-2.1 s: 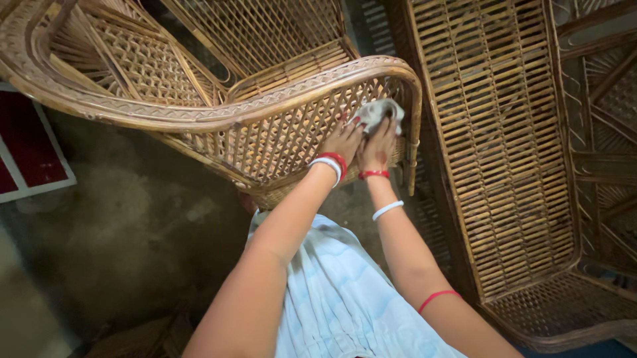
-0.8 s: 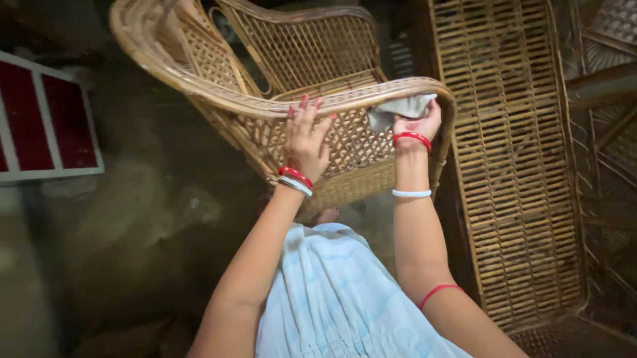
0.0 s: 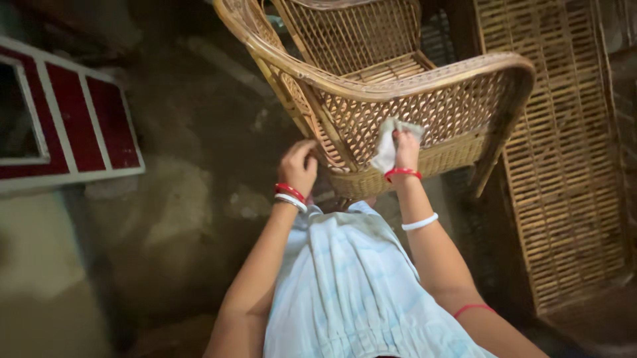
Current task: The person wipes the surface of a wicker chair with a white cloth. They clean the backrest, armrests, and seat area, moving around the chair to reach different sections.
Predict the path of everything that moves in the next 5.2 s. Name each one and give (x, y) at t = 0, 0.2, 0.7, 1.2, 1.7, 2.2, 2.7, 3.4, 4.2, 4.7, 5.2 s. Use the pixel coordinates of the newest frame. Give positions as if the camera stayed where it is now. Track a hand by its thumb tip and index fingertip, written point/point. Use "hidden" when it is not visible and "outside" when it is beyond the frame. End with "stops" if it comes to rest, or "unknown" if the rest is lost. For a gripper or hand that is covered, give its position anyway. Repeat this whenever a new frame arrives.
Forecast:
white cloth: (392, 143) (364, 178) (393, 216) (434, 259) (448, 282) (424, 290) (406, 249) (412, 180) (462, 147) (444, 158) (499, 141)
left hand: (311, 155)/(313, 142) (339, 165)/(347, 164) (388, 207)/(404, 204) (432, 298)/(436, 278) (431, 289)/(440, 287) (439, 313)/(452, 310) (391, 258)/(398, 243) (406, 160)/(421, 148) (406, 153)/(422, 138) (415, 161)/(428, 143) (443, 164)/(454, 140)
right hand: (398, 133)/(393, 131) (370, 171)/(367, 161) (421, 225)/(411, 220) (441, 294)/(446, 274) (472, 302)/(469, 299) (458, 298)/(448, 291) (428, 249)/(420, 244) (384, 179)/(407, 174) (461, 146)/(475, 139) (423, 159)/(443, 154) (484, 144)/(505, 134)

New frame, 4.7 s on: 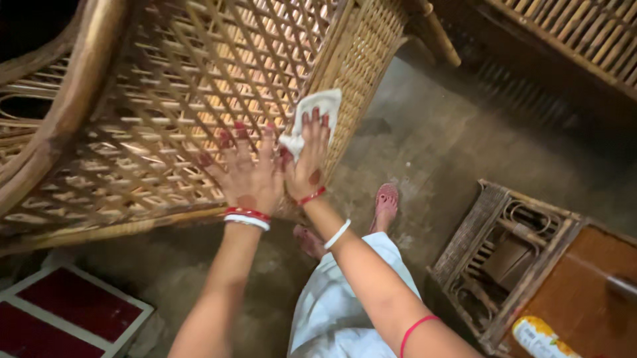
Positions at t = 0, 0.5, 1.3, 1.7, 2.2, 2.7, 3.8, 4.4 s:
white cloth: (314, 119) (366, 16) (378, 40) (373, 67) (394, 53) (399, 83) (392, 30) (354, 50)
left hand: (282, 158)/(268, 125) (328, 120)/(307, 78) (314, 117)/(303, 77) (317, 112)/(303, 71) (319, 110)/(307, 71) (320, 110)/(307, 71) (320, 113)/(306, 78) (327, 119)/(307, 77)
right hand: (285, 148)/(307, 115) (349, 42)/outside (341, 71)/(367, 34) (348, 94)/(377, 66) (387, 58)/(406, 45) (425, 68)/(407, 66) (368, 72)/(379, 38) (333, 97)/(344, 51)

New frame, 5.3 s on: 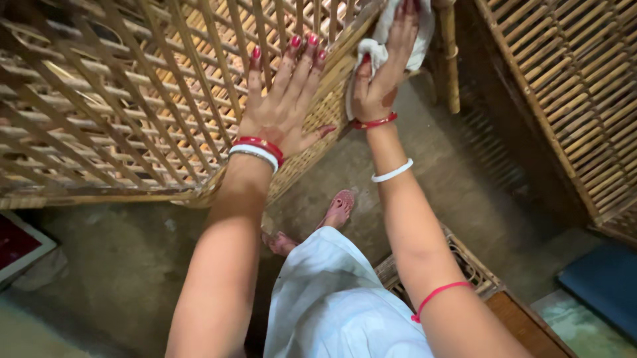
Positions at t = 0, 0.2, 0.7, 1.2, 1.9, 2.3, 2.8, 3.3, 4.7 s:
white cloth: (395, 42) (401, 58) (338, 114) (219, 191) (250, 199) (318, 168) (306, 168) (388, 82) (317, 125)
left hand: (331, 128)/(316, 62) (332, 128)/(320, 56) (342, 191)/(318, 141) (222, 270)/(197, 247) (214, 274)/(200, 249) (234, 255)/(219, 233) (283, 186)/(270, 153) (291, 155)/(282, 112) (274, 150)/(281, 106)
right hand: (364, 61)/(393, 17) (377, 78)/(410, 54) (298, 164)/(315, 140) (238, 220)/(212, 212) (271, 221)/(254, 213) (330, 189)/(323, 176) (257, 198)/(265, 169) (388, 70)/(428, 52) (290, 161)/(286, 143)

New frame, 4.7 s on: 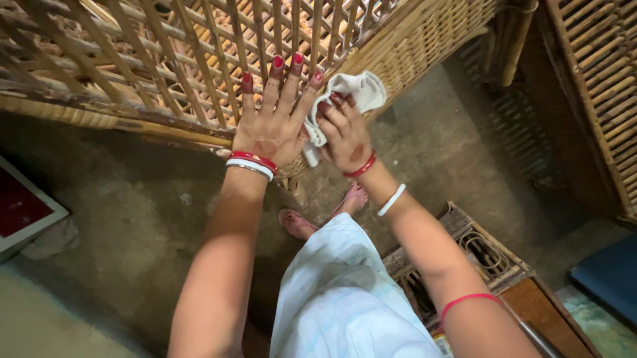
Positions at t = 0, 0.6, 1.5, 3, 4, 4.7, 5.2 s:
white cloth: (348, 99) (444, 23) (466, 27) (309, 174) (288, 213) (298, 207) (296, 156)
left hand: (303, 124)/(316, 76) (314, 126)/(316, 80) (316, 125)/(318, 79) (309, 128)/(305, 83) (302, 139)/(291, 97) (294, 141)/(284, 96) (280, 126)/(285, 94)
right hand: (318, 137)/(317, 116) outside (467, 20)/(490, 19) (311, 177)/(319, 160) (279, 241)/(264, 227) (315, 212)/(319, 192) (286, 176)/(300, 149)

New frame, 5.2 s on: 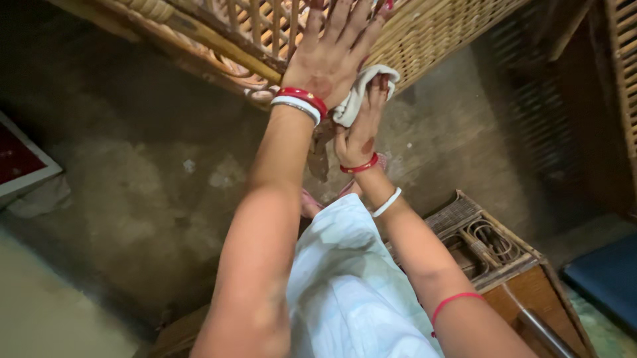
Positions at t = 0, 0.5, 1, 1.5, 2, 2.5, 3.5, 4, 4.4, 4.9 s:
white cloth: (364, 92) (482, 3) (386, 62) (424, 17) (456, 9) outside outside (425, 42) (454, 13) (420, 28)
left hand: (356, 53)/(375, 11) (363, 47)/(383, 5) (366, 46)/(382, 3) (375, 61)/(386, 5) (371, 82)/(399, 16) (373, 82)/(395, 22) (385, 79)/(402, 16) (379, 80)/(390, 21) stops
right hand: (348, 115)/(373, 82) (455, 15)/outside (360, 101)/(371, 67) (403, 48)/(421, 11) (458, 13)/outside outside outside (387, 76)/(421, 40) (446, 11)/outside (404, 33)/(452, 6)

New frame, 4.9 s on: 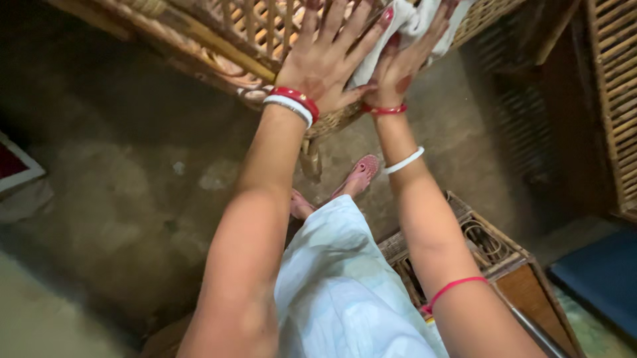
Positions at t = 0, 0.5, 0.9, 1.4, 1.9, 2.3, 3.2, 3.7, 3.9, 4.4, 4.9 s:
white cloth: (410, 30) (338, 84) (263, 103) (268, 113) (376, 96) (324, 110) (449, 13) outside outside outside outside
left hand: (370, 88)/(380, 24) (275, 175)/(252, 152) (272, 178)/(246, 155) (271, 180)/(247, 156) (278, 181)/(261, 157) (299, 181)/(285, 156) (377, 47)/outside (373, 37)/outside (374, 36)/outside (371, 41)/(383, 2) (378, 49)/outside
right hand: (395, 35)/(443, 7) (308, 118)/(320, 85) (274, 134)/(255, 114) (292, 148)/(285, 138) (374, 113)/(364, 93) (302, 151)/(302, 130) (457, 15)/outside outside outside outside (393, 22)/outside

